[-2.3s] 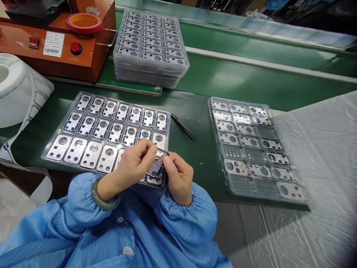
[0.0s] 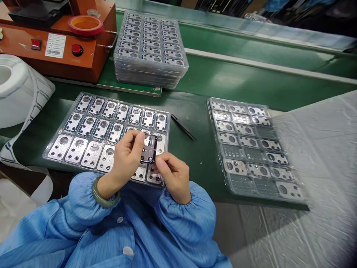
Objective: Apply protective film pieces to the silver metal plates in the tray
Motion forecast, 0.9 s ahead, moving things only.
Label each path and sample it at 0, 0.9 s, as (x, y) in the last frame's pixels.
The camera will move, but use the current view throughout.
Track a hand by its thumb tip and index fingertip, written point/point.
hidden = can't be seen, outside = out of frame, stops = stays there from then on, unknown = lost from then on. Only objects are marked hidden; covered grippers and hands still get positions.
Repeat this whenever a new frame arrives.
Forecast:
silver metal plate with camera holes: (147, 149) (163, 143)
blue-edged protective film piece: (150, 149) (164, 143)
left hand: (145, 134)/(145, 141) (146, 136)/(144, 130)
right hand: (157, 159)/(155, 167) (167, 152)/(165, 155)

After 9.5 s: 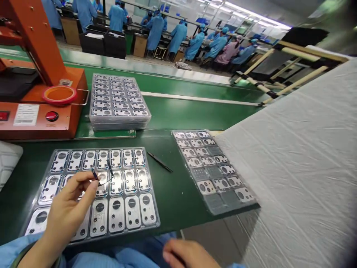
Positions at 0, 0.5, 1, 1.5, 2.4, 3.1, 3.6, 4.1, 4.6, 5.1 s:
blue-edged protective film piece: (104, 173) (101, 200) (112, 189) (117, 193) (143, 190) (140, 189) stops
left hand: (97, 183)/(93, 177) (90, 212)/(92, 208) (105, 196)/(104, 192) (102, 199)/(104, 185) (135, 193)/(133, 199) (136, 195)/(136, 199) (136, 195)/(136, 199) (137, 195)/(136, 198) (136, 195)/(136, 198) (135, 197)/(136, 198)
right hand: (161, 241)/(156, 236) (136, 214)/(131, 193) (126, 192)/(124, 187) (131, 195)/(131, 201) (147, 194)/(148, 200) (146, 194)/(148, 201) (145, 194)/(147, 202) (145, 194)/(147, 201) (144, 195)/(145, 201) (145, 196)/(144, 201)

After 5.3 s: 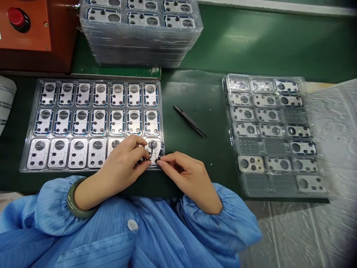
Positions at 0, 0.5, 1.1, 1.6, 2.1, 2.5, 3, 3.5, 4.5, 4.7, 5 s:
silver metal plate with camera holes: (154, 151) (154, 151) (160, 141) (157, 130) (156, 131) (154, 134) (152, 135) (152, 137) (147, 142) (144, 146) (145, 148)
blue-edged protective film piece: (155, 152) (154, 154) (165, 151) (154, 142) (160, 140) (157, 140) (156, 138) (155, 139) (148, 143) (145, 144) (146, 147)
left hand: (147, 159)/(147, 160) (147, 159)/(148, 159) (144, 156)/(153, 148) (139, 154)/(136, 131) (145, 156)/(142, 136) (145, 154)/(142, 141) (143, 153)/(140, 141) (144, 154)/(142, 143) (134, 148)/(136, 150) (133, 149)/(135, 155) (131, 150)/(133, 152)
right hand: (161, 161)/(159, 164) (160, 162)/(160, 162) (168, 156)/(170, 154) (160, 150)/(162, 147) (157, 152)/(161, 147) (155, 153)/(158, 147) (153, 153)/(156, 149) (152, 154)/(155, 151) (148, 158)/(149, 156) (147, 161)/(148, 159) (146, 163)/(147, 161)

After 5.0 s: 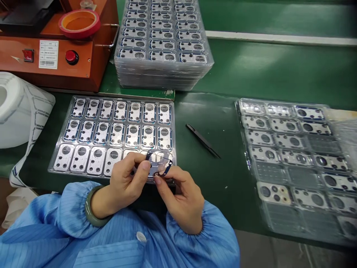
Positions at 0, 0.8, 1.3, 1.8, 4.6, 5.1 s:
silver metal plate with camera holes: (158, 162) (151, 168) (151, 173) (148, 173) (147, 168) (146, 169)
blue-edged protective film piece: (159, 162) (154, 167) (154, 171) (150, 172) (149, 168) (148, 168)
left hand: (146, 163)/(147, 165) (140, 161)/(150, 165) (142, 164)/(148, 172) (139, 164)/(143, 175) (138, 152)/(143, 158) (137, 151)/(144, 158)
right hand: (158, 178)/(160, 176) (155, 180)/(157, 181) (151, 184)/(153, 186) (152, 184)/(153, 188) unknown

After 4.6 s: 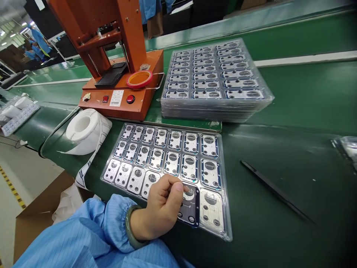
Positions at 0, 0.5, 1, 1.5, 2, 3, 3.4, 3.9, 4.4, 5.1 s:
silver metal plate with camera holes: (188, 204) (188, 204) (177, 196) (179, 199) (184, 204) (191, 225) (191, 229) (193, 235) (196, 218) (194, 225)
blue-edged protective film piece: (190, 204) (190, 204) (179, 196) (181, 198) (186, 203) (193, 224) (192, 228) (194, 234) (197, 217) (194, 224)
left hand: (179, 183)/(183, 192) (178, 182)/(184, 192) (167, 178)/(173, 185) (171, 182)/(176, 188) (176, 186)/(180, 193) (188, 199)/(188, 211) (189, 204)/(189, 216) (192, 207)/(192, 219) (189, 200)/(189, 203) (183, 206)/(188, 212)

